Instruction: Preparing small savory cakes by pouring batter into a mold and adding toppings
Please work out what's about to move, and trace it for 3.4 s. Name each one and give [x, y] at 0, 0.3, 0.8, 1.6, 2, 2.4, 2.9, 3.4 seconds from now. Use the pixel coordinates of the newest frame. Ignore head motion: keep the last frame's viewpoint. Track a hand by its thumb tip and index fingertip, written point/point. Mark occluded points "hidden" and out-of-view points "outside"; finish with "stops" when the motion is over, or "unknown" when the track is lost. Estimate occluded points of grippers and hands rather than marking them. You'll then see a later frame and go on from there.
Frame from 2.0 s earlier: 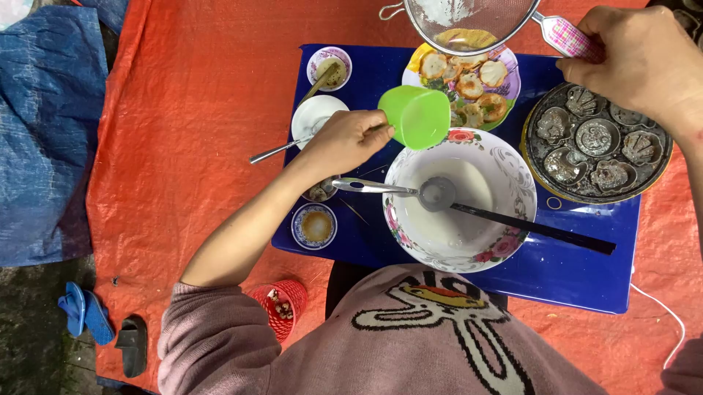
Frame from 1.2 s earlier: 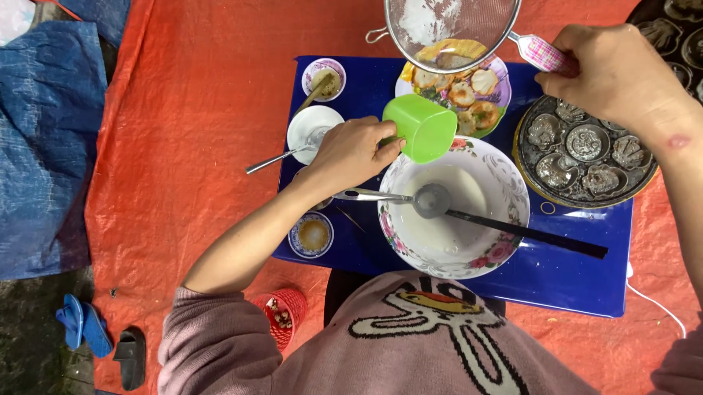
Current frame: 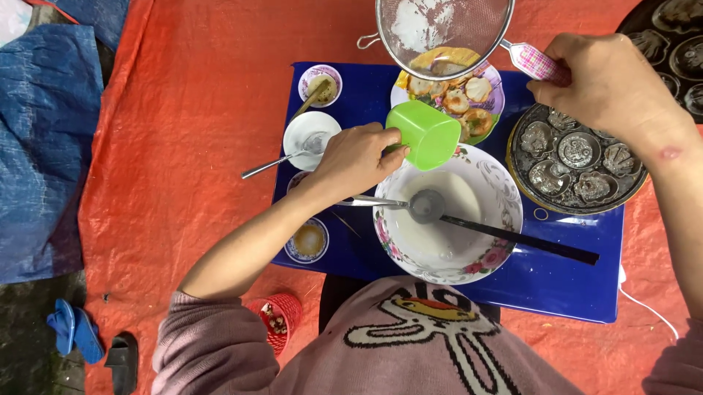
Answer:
green plastic cup: [424, 134] [427, 135] [430, 136] [430, 139] [378, 88] [360, 84] stops
mesh strainer with pink handle: [445, 26] [443, 30] [441, 39] [440, 42] [425, 32] [380, 35] [355, 56] [350, 67]
left hand: [403, 151]/[388, 153] [407, 151]/[388, 156] [408, 152]/[390, 158] [408, 151]/[382, 162] [357, 101]/[359, 123] [355, 98]/[363, 108] [361, 107]/[369, 108] [366, 111]/[366, 110]
right hand: [539, 86]/[560, 78] [536, 85]/[562, 79] [538, 85]/[564, 81] [537, 88]/[559, 80] [519, 76]/[539, 70] [468, 77]/[476, 63] [439, 95]/[436, 77] [427, 108]/[435, 101]

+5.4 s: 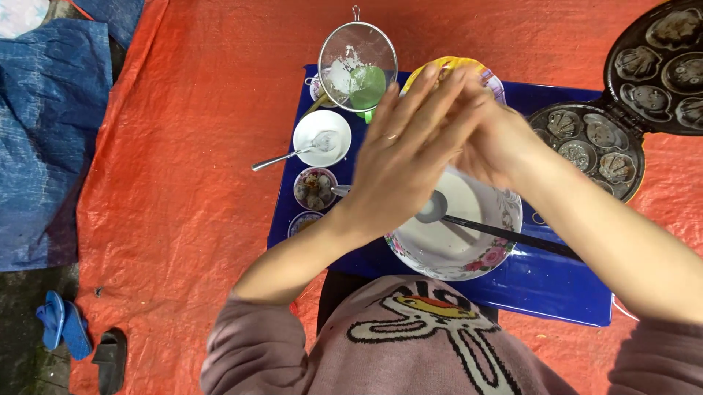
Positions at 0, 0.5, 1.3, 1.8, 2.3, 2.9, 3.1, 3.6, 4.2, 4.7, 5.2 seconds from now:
metal ladle: [426, 205] [426, 205] [415, 200] [457, 178] [409, 230] [408, 225] [407, 202] [468, 196] [419, 180] [444, 221] [434, 173]
pair of black chopsticks: [520, 238] [520, 238] [510, 220] [539, 224] [517, 212] [535, 218] [542, 235] [514, 246] [542, 229] [535, 225] [553, 233]
left hand: [439, 133]/[477, 109] [340, 180]/[343, 170] [395, 195]/[398, 175] [429, 209]/[448, 205] [399, 221]/[403, 219] [394, 213]/[402, 204] [395, 198]/[404, 187] [447, 210]/[459, 205] [406, 192]/[412, 186] [425, 223]/[435, 221] [406, 215]/[417, 206]

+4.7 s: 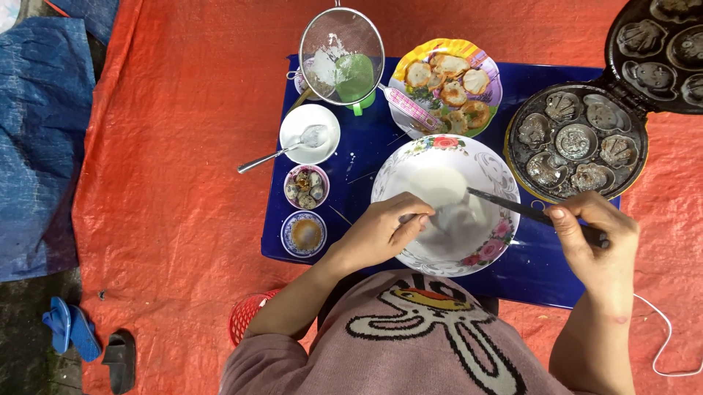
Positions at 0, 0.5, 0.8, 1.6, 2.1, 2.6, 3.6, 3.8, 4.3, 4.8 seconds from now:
metal ladle: [442, 213] [430, 162] [439, 165] [438, 162] [438, 220] [403, 198] [382, 193] [378, 195] [357, 203] [346, 212]
pair of black chopsticks: [537, 215] [556, 222] [556, 228] [575, 243] [582, 243] [556, 236] stops
left hand: [421, 218]/[432, 215] [401, 211]/[412, 201] [414, 203]/[424, 194] [423, 208]/[432, 200] [398, 205]/[403, 203] [343, 194]/[351, 192] [315, 176]/[324, 174] [307, 176]/[317, 175] [282, 192]/[295, 190] [266, 205]/[279, 201]
right hand: [554, 205]/[556, 222] [590, 209]/[579, 225] [592, 214]/[581, 232] [632, 227]/[607, 248] [659, 231]/[625, 252] [611, 217]/[592, 243] [606, 214]/[587, 239] stops

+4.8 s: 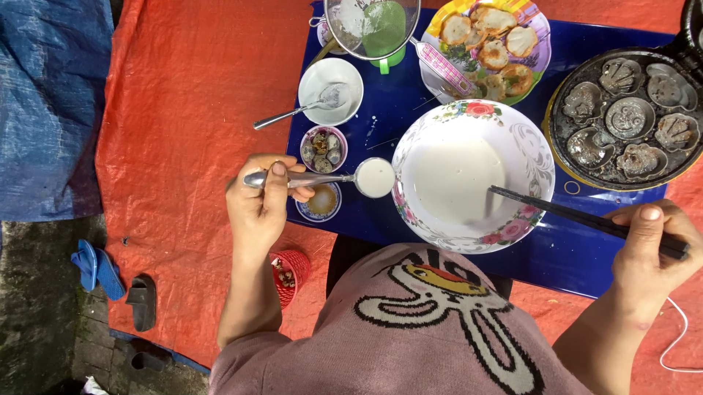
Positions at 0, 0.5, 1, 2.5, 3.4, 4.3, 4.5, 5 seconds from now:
metal ladle: [364, 178] [413, 164] [585, 101] [611, 76] [617, 74] [637, 51] [633, 56] [625, 62]
pair of black chopsticks: [585, 218] [568, 226] [559, 233] [564, 228] stops
left hand: [279, 164]/[293, 161] [313, 131]/[323, 132] [526, 9]/[534, 16] [601, 14]/[603, 22] [614, 23]/[615, 30] outside outside [620, 21]/[625, 21]
right hand: [653, 204]/[621, 225] [621, 213]/[597, 239] [598, 227]/[587, 255] [604, 220]/[589, 250] stops

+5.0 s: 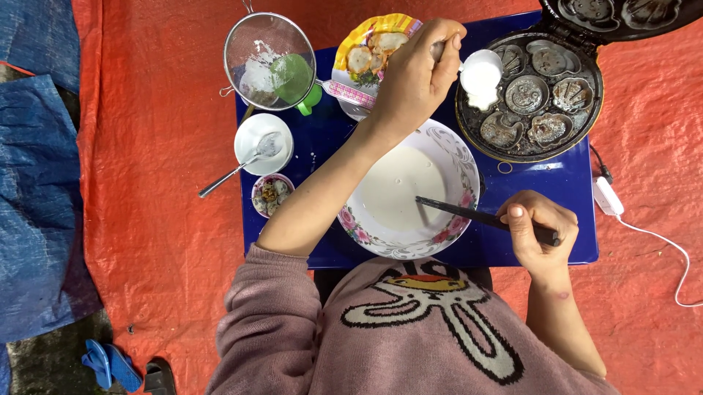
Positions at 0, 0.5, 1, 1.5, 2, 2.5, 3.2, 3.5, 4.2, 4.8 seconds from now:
metal ladle: [473, 70] [479, 61] [506, 36] [524, 23] [521, 27] [518, 34] [387, 164] [388, 156] [375, 204] [383, 193]
pair of black chopsticks: [487, 218] [486, 219] [486, 219] [485, 219] [485, 220] [485, 220] [495, 226] [509, 232] [505, 227] [493, 225]
left hand: [453, 41]/[460, 38] [427, 9]/[438, 9] [492, 20]/[500, 7] [507, 38]/[517, 31] [502, 73]/[521, 69] [488, 93]/[510, 94] [370, 190]/[381, 184] [381, 205]/[394, 198] [316, 204]/[324, 197] [301, 186]/[312, 179]
right hand: [513, 204]/[516, 233] [512, 203]/[516, 233] [511, 205]/[514, 234] [512, 204]/[515, 233] [511, 205]/[513, 234] [510, 205]/[513, 234] [531, 211]/[520, 234] [551, 218]/[539, 244] [547, 213]/[530, 233] [526, 210]/[516, 233]

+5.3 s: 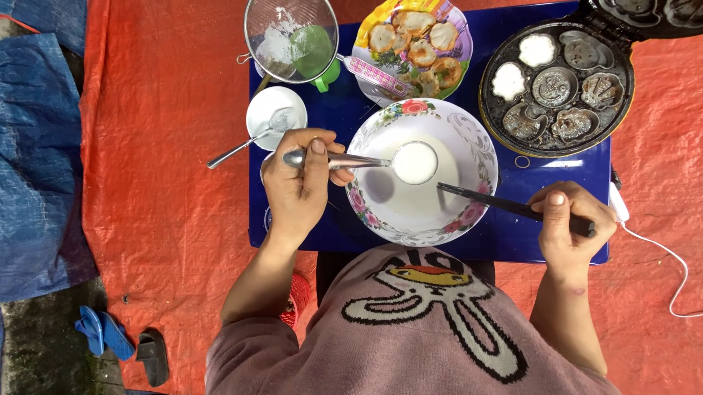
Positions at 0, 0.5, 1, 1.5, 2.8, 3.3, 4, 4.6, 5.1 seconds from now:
metal ladle: [403, 162] [475, 131] [532, 104] [531, 102] [538, 94] [546, 91] [533, 89] [534, 94] [571, 94]
left hand: [318, 141]/[330, 137] [389, 82]/[398, 83] [487, 54]/[497, 56] [509, 66]/[517, 63] [520, 63]/[529, 59] [528, 66]/[536, 60] [507, 50]/[516, 48] [512, 60]/[519, 57] [556, 72]/[565, 62]

